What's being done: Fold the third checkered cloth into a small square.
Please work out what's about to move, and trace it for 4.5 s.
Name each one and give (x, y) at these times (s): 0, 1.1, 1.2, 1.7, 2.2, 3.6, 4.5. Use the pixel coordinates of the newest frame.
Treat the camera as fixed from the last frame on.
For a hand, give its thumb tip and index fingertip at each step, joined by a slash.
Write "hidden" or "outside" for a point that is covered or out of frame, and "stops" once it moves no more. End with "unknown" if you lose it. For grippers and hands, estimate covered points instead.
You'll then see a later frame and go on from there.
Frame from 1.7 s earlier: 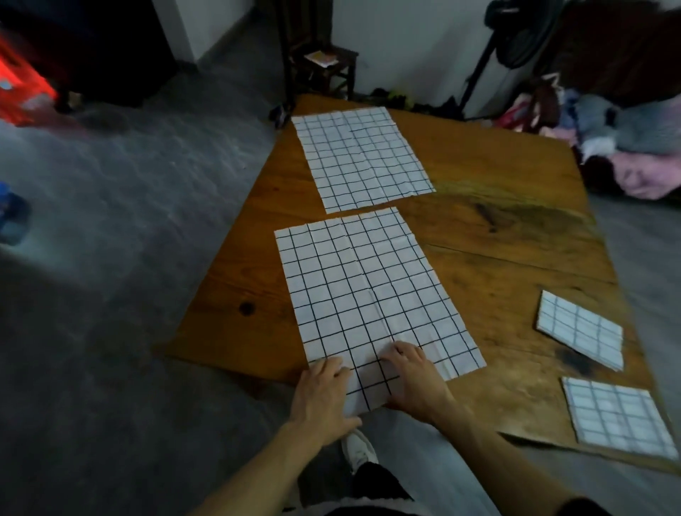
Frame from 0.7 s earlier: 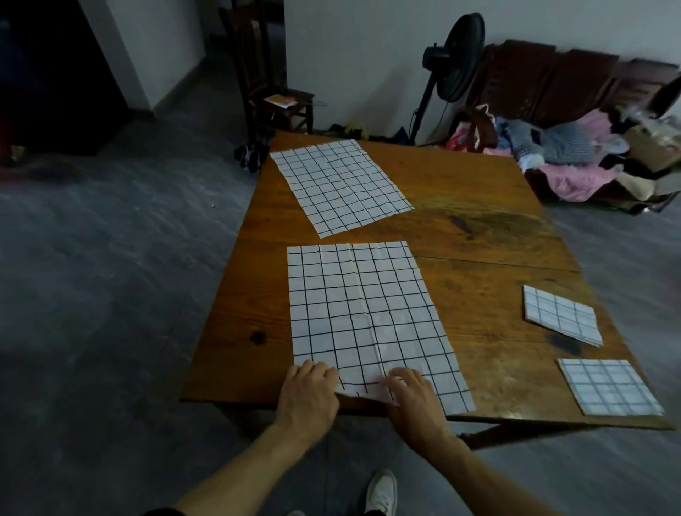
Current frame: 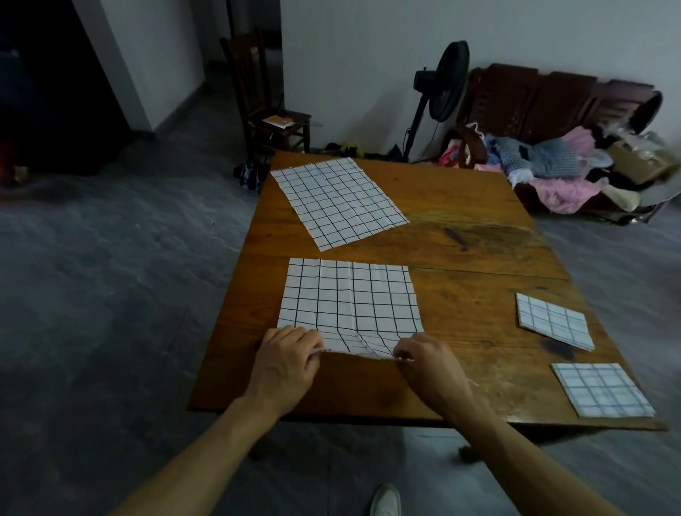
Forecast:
white checkered cloth: (351, 314) (364, 295) (362, 292) (351, 292) (347, 296) (358, 304) (356, 302)
left hand: (319, 353)/(322, 350) (310, 263)/(312, 265) (308, 260)/(310, 261) (301, 259)/(300, 248) (335, 307)/(339, 285) (328, 332)/(330, 309) (292, 335)/(299, 318)
right hand: (400, 357)/(394, 358) (413, 272)/(410, 277) (411, 266)/(408, 271) (398, 267)/(397, 252) (351, 311)/(345, 284) (413, 333)/(408, 311) (371, 330)/(369, 309)

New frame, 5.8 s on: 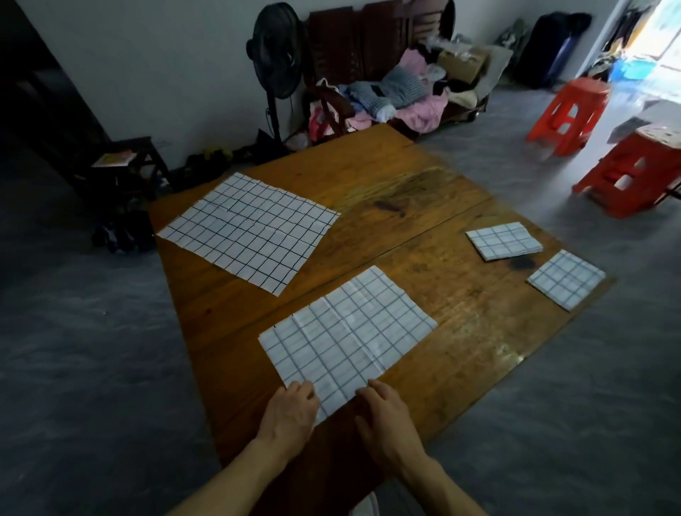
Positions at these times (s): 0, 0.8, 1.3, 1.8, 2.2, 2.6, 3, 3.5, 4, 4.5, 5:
white checkered cloth: (346, 338) (305, 381) (276, 459) outside (238, 436) (272, 356) (290, 328) (295, 337) (295, 342) (304, 349) (306, 351)
left hand: (314, 410)/(316, 398) (274, 457)/(284, 421) (230, 428)/(230, 425) (150, 396)/(144, 389) (234, 330)/(231, 321) (279, 283)/(276, 278) (310, 266)/(304, 265) (287, 294)/(290, 288) (268, 330)/(284, 313) (306, 346)/(325, 317) (309, 323)/(323, 302)
right hand: (357, 414)/(355, 381) (306, 450)/(301, 441) (314, 494)/(298, 508) (302, 505)/(295, 503) (336, 399)/(329, 403) (349, 348)/(346, 352) (369, 324)/(366, 328) (333, 355)/(334, 344) (311, 356)/(321, 343) (311, 346)/(337, 323) (335, 351)/(353, 328)

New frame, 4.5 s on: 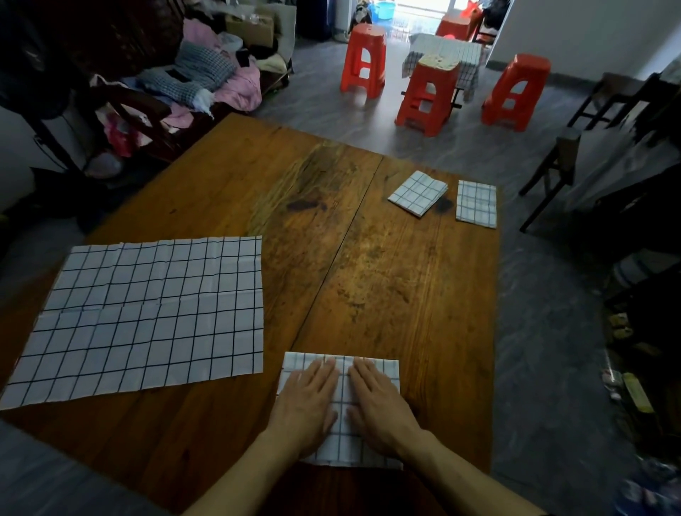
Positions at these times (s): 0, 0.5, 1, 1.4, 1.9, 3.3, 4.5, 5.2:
white checkered cloth: (340, 410) (345, 410) (346, 410) (346, 412) (346, 417) (368, 389) (374, 392) (368, 424)
left hand: (341, 405)/(337, 360) (326, 379)/(321, 345) (320, 404)/(318, 365) (324, 377)/(337, 342) (342, 376)/(347, 360) (325, 366)/(328, 345) (340, 377)/(339, 357) (313, 386)/(320, 386)
right hand: (347, 402)/(353, 358) (373, 388)/(372, 352) (372, 390)/(377, 354) (380, 385)/(375, 342) (376, 380)/(372, 355) (402, 352)/(399, 350) (412, 355)/(407, 347) (413, 424)/(400, 410)

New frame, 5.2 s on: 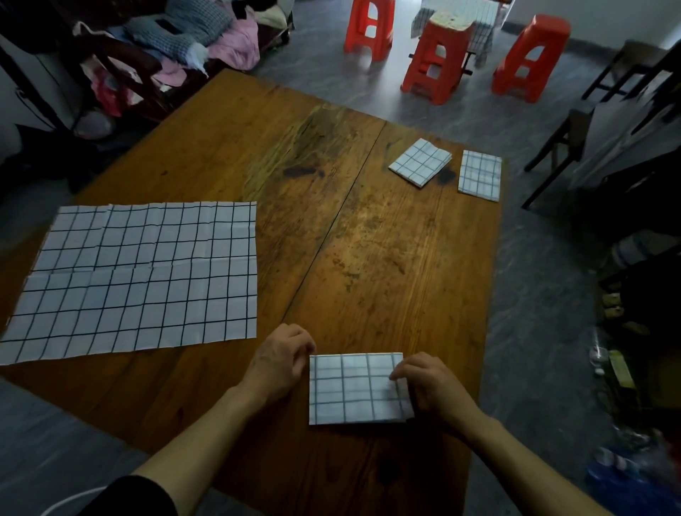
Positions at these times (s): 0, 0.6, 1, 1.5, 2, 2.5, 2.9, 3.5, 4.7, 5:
white checkered cloth: (359, 388) (353, 388) (356, 389) (350, 389) (357, 394) (372, 364) (447, 375) outside outside outside
left hand: (306, 351)/(313, 351) (341, 411)/(348, 366) (322, 412)/(321, 369) (332, 377)/(333, 343) (335, 371)/(338, 351) (358, 347)/(353, 344) (419, 349)/(412, 351) outside outside outside
right hand: (402, 390)/(390, 376) (357, 400)/(357, 352) (382, 398)/(392, 351) (364, 380)/(366, 338) (371, 371)/(371, 350) (405, 346)/(403, 349) (496, 373)/(500, 379) outside outside outside

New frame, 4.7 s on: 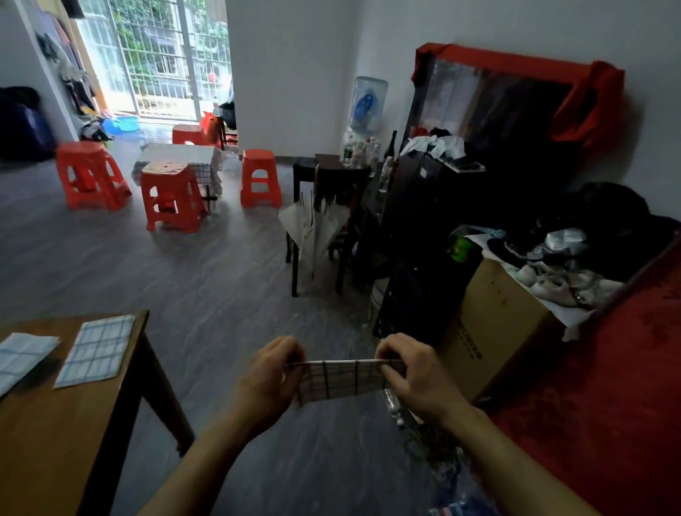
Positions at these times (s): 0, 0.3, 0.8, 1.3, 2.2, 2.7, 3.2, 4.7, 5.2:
white checkered cloth: (340, 380) (329, 309) (279, 239) (224, 190) (107, 167) (2, 184) outside outside outside
left hand: (301, 366)/(301, 368) (299, 297)/(302, 295) (253, 232)/(255, 227) (199, 184)/(199, 180) (89, 154)/(91, 150) outside outside outside outside
right hand: (379, 365)/(380, 363) (360, 292)/(360, 288) (300, 220)/(301, 217) (243, 178)/(241, 172) (121, 154)/(121, 154) outside outside outside outside

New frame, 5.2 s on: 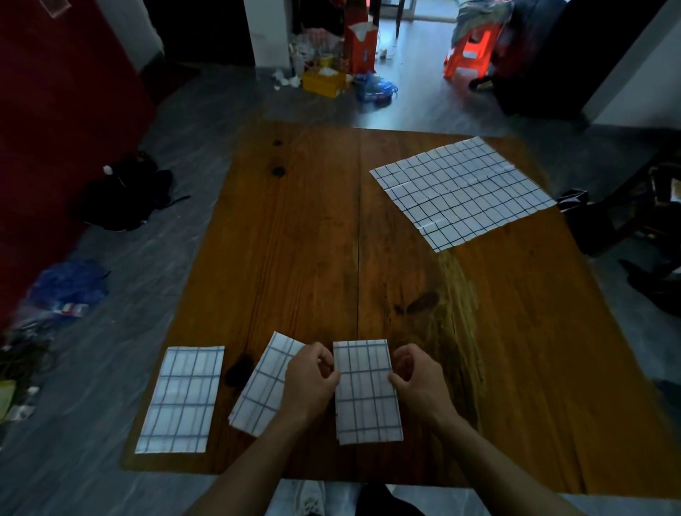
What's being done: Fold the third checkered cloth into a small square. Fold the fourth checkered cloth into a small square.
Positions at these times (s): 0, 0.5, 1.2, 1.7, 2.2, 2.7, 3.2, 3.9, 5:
left hand: (341, 371)/(336, 363) (345, 417)/(347, 357) (372, 333)/(369, 304) (496, 429)/(492, 391) outside outside outside outside outside
right hand: (389, 374)/(391, 357) (380, 417)/(381, 354) (426, 358)/(443, 323) (565, 472)/(589, 425) outside outside outside outside outside

